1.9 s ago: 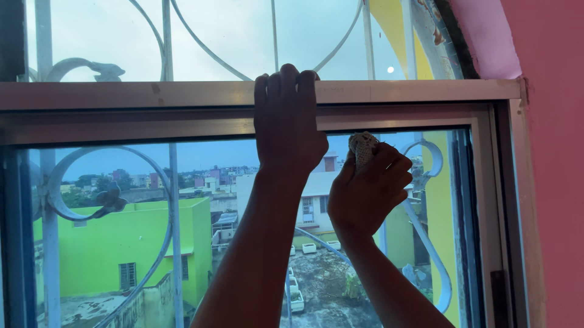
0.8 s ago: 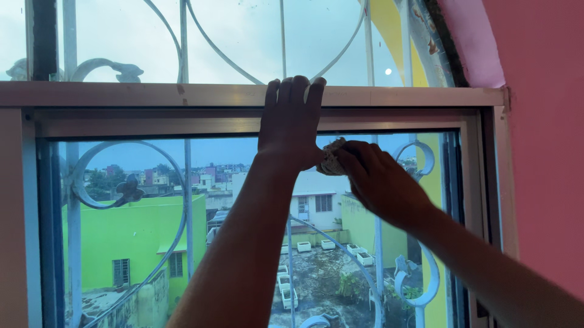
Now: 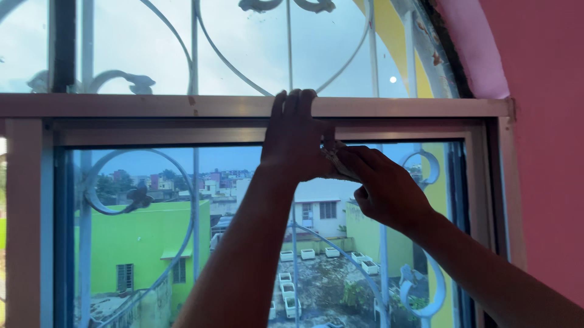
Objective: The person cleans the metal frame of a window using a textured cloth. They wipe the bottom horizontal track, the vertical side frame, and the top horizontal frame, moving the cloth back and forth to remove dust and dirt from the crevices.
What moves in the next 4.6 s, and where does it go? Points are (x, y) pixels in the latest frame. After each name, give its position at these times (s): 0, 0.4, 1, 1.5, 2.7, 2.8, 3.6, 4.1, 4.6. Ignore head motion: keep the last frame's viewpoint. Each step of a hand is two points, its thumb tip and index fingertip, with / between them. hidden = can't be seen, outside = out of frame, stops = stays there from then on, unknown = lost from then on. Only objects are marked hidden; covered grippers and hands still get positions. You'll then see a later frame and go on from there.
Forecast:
beige textured cloth: (336, 159) (339, 138) (335, 133) (337, 142) (338, 152) (337, 149) (334, 151) (325, 166) (324, 148)
left hand: (336, 155)/(327, 138) (352, 163)/(334, 123) (341, 149)/(325, 114) (327, 158)/(314, 129) (318, 145)/(320, 118) (323, 150)/(325, 117) (317, 147)/(320, 133) (293, 170)/(306, 154) (290, 151)/(301, 135)
right hand: (361, 190)/(340, 152) (360, 158)/(342, 129) (336, 153)/(335, 122) (342, 159)/(346, 127) (343, 166)/(351, 136) (340, 165)/(345, 132) (342, 158)/(339, 129) (337, 173)/(330, 149) (338, 150)/(335, 132)

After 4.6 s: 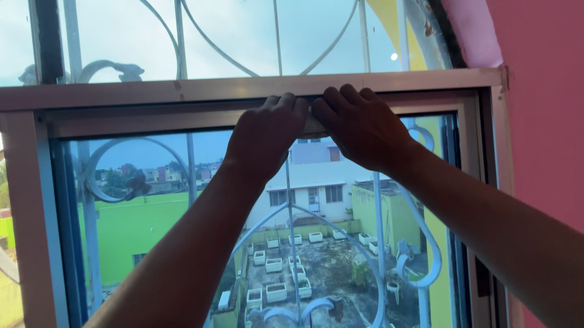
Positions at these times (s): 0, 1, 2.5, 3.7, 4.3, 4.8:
beige textured cloth: (313, 127) (308, 143) (301, 143) (303, 124) (298, 143) (296, 168)
left hand: (279, 131)/(290, 114) (277, 151)/(281, 144) (266, 148)/(277, 134) (286, 134)/(282, 120) (284, 153)/(284, 136) (277, 174)/(276, 158)
right hand: (327, 127)/(323, 110) (333, 150)/(319, 131) (317, 155)/(315, 133) (310, 140)/(321, 113) (306, 157)/(314, 136) (314, 182)/(316, 157)

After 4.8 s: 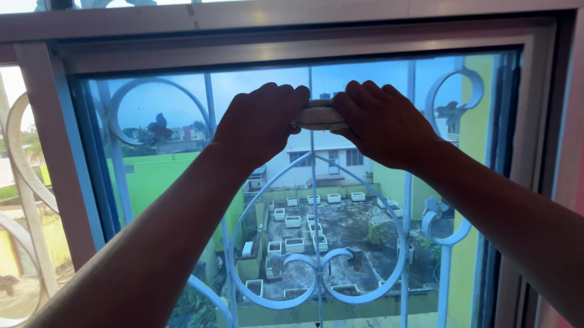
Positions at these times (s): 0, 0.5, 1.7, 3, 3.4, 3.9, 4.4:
beige textured cloth: (320, 116) (326, 78) (325, 87) (334, 77) (319, 87) (287, 97) (277, 82)
left hand: (300, 121)/(300, 103) (288, 81)/(296, 68) (295, 97)/(302, 74) (302, 74)/(311, 60) (293, 81)/(301, 61) (257, 90)/(267, 74) (243, 79)/(250, 66)
right hand: (339, 133)/(343, 105) (347, 99)/(350, 68) (330, 104)/(344, 79) (344, 96)/(347, 67) (330, 109)/(326, 71) (305, 117)/(301, 84) (301, 103)/(295, 70)

